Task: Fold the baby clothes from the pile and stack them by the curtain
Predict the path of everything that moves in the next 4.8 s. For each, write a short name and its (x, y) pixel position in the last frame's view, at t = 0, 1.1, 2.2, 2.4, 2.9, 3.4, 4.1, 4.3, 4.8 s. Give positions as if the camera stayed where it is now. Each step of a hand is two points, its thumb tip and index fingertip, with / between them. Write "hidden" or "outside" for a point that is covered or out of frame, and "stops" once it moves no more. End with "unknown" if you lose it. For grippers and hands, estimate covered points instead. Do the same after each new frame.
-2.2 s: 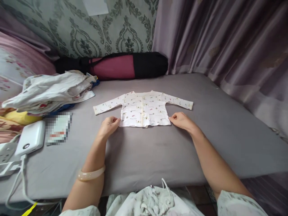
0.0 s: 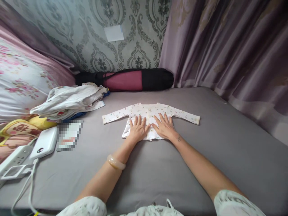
left hand: (149, 126)/(145, 118) (156, 132)/(151, 121) (153, 128)/(143, 119) (153, 128)/(143, 120) (151, 125)/(143, 119) (155, 131)/(152, 123) (155, 131)/(153, 124) (157, 124)/(153, 124) (167, 111)/(169, 109)
right hand: (152, 124)/(154, 116) (150, 109)/(155, 105) (136, 109)/(137, 104) (135, 108)/(137, 103) (147, 101)/(146, 99) (185, 107)/(183, 106) (193, 118)/(193, 116) (195, 120)/(195, 119) (195, 109)/(194, 107)

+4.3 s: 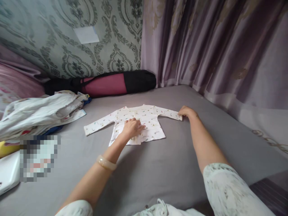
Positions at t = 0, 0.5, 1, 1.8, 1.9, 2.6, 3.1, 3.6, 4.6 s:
left hand: (144, 126)/(141, 126) (153, 112)/(155, 109) (159, 115)/(155, 107) (156, 111)/(152, 105) (150, 107)/(147, 104) (131, 105)/(134, 110) (134, 110)/(134, 111) (132, 107)/(133, 109) (145, 112)/(145, 108)
right hand: (180, 116)/(179, 115) (178, 106)/(177, 104) (176, 95)/(175, 94) (162, 95)/(161, 94) (160, 95)/(158, 94) (137, 106)/(137, 105) (150, 104)/(147, 103) (144, 111)/(147, 106) (146, 112)/(147, 106)

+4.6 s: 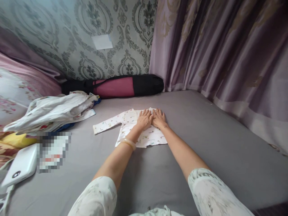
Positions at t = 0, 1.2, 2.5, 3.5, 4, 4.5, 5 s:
left hand: (151, 116)/(151, 112) (142, 118)/(140, 113) (120, 115)/(121, 112) (100, 125)/(98, 125) (94, 109)/(96, 109) (103, 103)/(106, 107) (123, 101)/(125, 105)
right hand: (152, 116)/(154, 110) (151, 115)/(153, 110) (132, 120)/(136, 114) (124, 117)/(124, 116) (120, 121)/(124, 116) (116, 122)/(123, 112) (140, 109)/(136, 111)

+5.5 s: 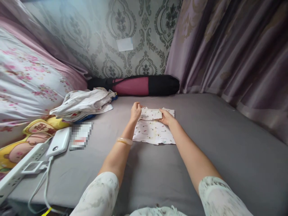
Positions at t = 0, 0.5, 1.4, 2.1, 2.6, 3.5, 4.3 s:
left hand: (139, 105)/(141, 103) (142, 115)/(142, 109) (147, 114)/(146, 109) (153, 116)/(150, 111) (150, 114)/(143, 111) (153, 116)/(152, 111) (150, 114)/(145, 110)

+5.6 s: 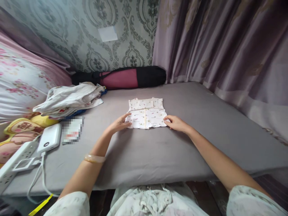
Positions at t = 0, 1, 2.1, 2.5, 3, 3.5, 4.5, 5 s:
white patterned baby shirt: (146, 114) (146, 107) (147, 105) stops
left hand: (132, 123)/(131, 115) (129, 106)/(131, 107) (131, 101)/(130, 103) (130, 102)/(130, 103) (130, 102)/(128, 102) (143, 104)/(144, 101) (139, 103)/(135, 100) (135, 105)/(131, 101)
right hand: (165, 122)/(163, 120) (163, 104)/(162, 104) (162, 100)/(163, 98) (163, 100)/(163, 98) (164, 100)/(163, 100) (145, 104)/(143, 100) (151, 103)/(153, 99) (157, 103)/(159, 99)

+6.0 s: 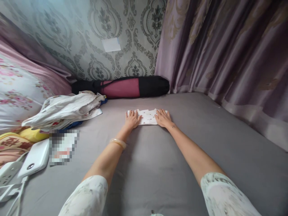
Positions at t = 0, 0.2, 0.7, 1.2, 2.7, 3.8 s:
left hand: (142, 116)/(138, 111) (145, 116)/(142, 111) (146, 117)/(143, 112) (146, 117)/(145, 113) (125, 117)/(126, 113) (123, 115)/(125, 112)
right hand: (155, 115)/(156, 111) (151, 116)/(152, 111) (151, 116)/(151, 112) (148, 116)/(147, 112) (136, 117)/(137, 112) (127, 117)/(128, 112)

